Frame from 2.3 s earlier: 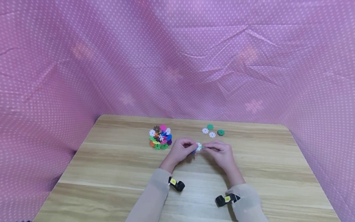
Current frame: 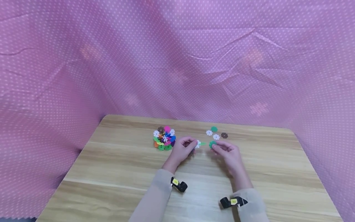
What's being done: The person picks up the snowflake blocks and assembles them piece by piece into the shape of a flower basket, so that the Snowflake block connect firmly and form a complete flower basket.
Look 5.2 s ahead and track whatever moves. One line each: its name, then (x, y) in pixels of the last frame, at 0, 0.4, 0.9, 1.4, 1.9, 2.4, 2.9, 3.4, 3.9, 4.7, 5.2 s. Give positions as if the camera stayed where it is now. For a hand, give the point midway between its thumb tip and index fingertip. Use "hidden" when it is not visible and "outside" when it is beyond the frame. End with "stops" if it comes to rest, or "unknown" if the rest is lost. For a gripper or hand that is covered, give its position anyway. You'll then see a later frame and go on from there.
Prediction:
snowflake block handle chain: (198, 144) (199, 145) (199, 145) (199, 145) (200, 146) (198, 152) (195, 152) stops
green snowflake block: (212, 144) (211, 145) (211, 144) (210, 145) (210, 142) (204, 143) (201, 143) stops
brown snowflake block: (224, 135) (224, 135) (224, 135) (224, 135) (224, 135) (224, 135) (224, 135) (224, 135) (224, 135) (210, 143) (208, 144)
right hand: (210, 144) (209, 143) (209, 143) (207, 145) (209, 142) (205, 142) (215, 139) (223, 131) (222, 135) (208, 144) (207, 146)

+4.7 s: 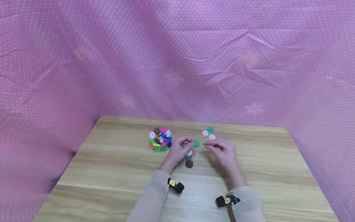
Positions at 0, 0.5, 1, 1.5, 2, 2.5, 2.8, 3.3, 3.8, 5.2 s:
white snowflake block: (212, 137) (212, 137) (212, 137) (212, 137) (212, 137) (212, 137) (213, 138) (211, 144) (209, 143) (205, 144)
right hand: (204, 144) (203, 147) (200, 149) (198, 148) (206, 143) (212, 136) (210, 138) (209, 143) (207, 143) (203, 144)

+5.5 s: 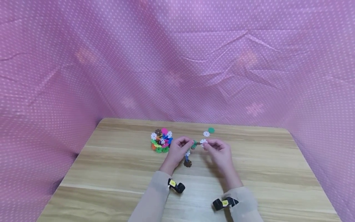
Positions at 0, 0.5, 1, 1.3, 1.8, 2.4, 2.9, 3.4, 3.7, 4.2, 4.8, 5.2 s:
snowflake block handle chain: (187, 154) (194, 167) (194, 168) (194, 169) (194, 168) (194, 169) (193, 167) stops
green snowflake block: (194, 145) (193, 156) (192, 157) (192, 157) (192, 157) (193, 157) (192, 156) stops
brown snowflake block: (199, 144) (196, 151) (195, 152) (195, 152) hidden hidden hidden hidden hidden hidden hidden hidden
white snowflake block: (204, 142) (200, 147) stops
green snowflake block: (211, 131) (211, 131) (211, 131) (211, 131) (211, 132) (213, 140) (208, 143) (205, 146) stops
right hand: (202, 143) (199, 145) (208, 139) (209, 132) (207, 132) (209, 140) (207, 142) (203, 146) stops

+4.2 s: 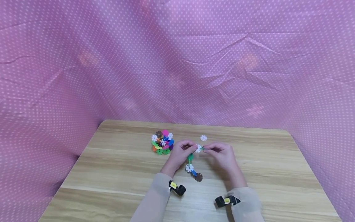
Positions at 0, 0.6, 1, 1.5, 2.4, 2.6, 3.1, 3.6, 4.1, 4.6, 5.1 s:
white snowflake block: (204, 138) (204, 138) (204, 138) (204, 138) (203, 137) (204, 138) (205, 143) (211, 144) (210, 146) stops
right hand: (202, 149) (201, 150) (203, 148) (207, 142) (202, 135) (201, 137) (202, 141) (209, 143) (208, 146) (206, 146) (205, 148)

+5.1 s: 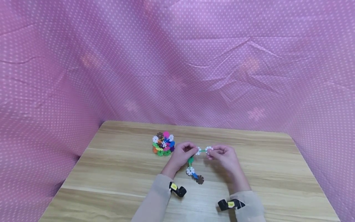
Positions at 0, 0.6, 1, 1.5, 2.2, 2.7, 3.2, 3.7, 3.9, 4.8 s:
multicolored snowflake block basket: (164, 144) (164, 144) (164, 144) (164, 144) (164, 144) (164, 143) (176, 143) (198, 149) (202, 150) (203, 149)
snowflake block handle chain: (190, 171) (188, 170) (187, 170) (185, 169) (188, 142) (196, 130) (199, 128) (200, 129) (199, 132) (191, 137)
green snowflake block: (191, 160) (189, 159) (189, 159) (190, 160) (197, 136) (208, 126) (212, 126) (213, 128) (212, 130) (203, 133)
brown snowflake block: hidden hidden hidden hidden (204, 137) (215, 129) (218, 129) (218, 131) (218, 133) (208, 135)
white snowflake block: (198, 150) (197, 151) (197, 150) (200, 153) (211, 138) (221, 132) (224, 132) (223, 134) (223, 136) (214, 136)
green snowflake block: (203, 150) (202, 151) (202, 151) (205, 155) (214, 143) (222, 137) (224, 137) (223, 139) (223, 141) (215, 141)
white snowflake block: (209, 150) (208, 151) (207, 150) (210, 156) (218, 147) (222, 142) (224, 142) (223, 144) (223, 145) (216, 145)
left hand: (195, 149) (195, 149) (195, 148) (198, 150) (164, 130) (158, 141) (172, 142) (194, 147) (197, 148) (185, 144)
right hand: (206, 151) (205, 152) (204, 151) (206, 157) (215, 147) (221, 142) (221, 142) (220, 144) (220, 145) (214, 145)

